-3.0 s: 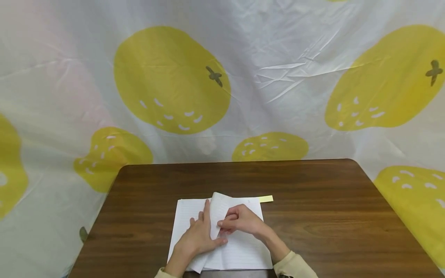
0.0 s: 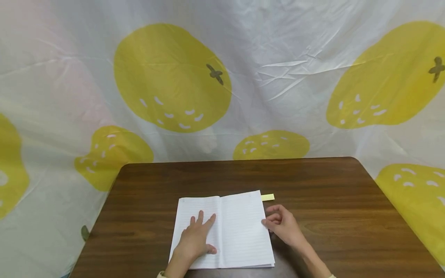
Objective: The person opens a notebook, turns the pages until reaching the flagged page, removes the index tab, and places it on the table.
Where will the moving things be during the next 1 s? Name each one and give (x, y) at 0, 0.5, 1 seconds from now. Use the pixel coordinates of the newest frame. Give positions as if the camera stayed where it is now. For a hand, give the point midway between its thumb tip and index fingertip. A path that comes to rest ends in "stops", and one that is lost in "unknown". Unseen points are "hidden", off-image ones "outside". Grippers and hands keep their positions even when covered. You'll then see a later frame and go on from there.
left hand: (219, 227) (217, 212) (220, 207)
right hand: (264, 211) (250, 212) (232, 216)

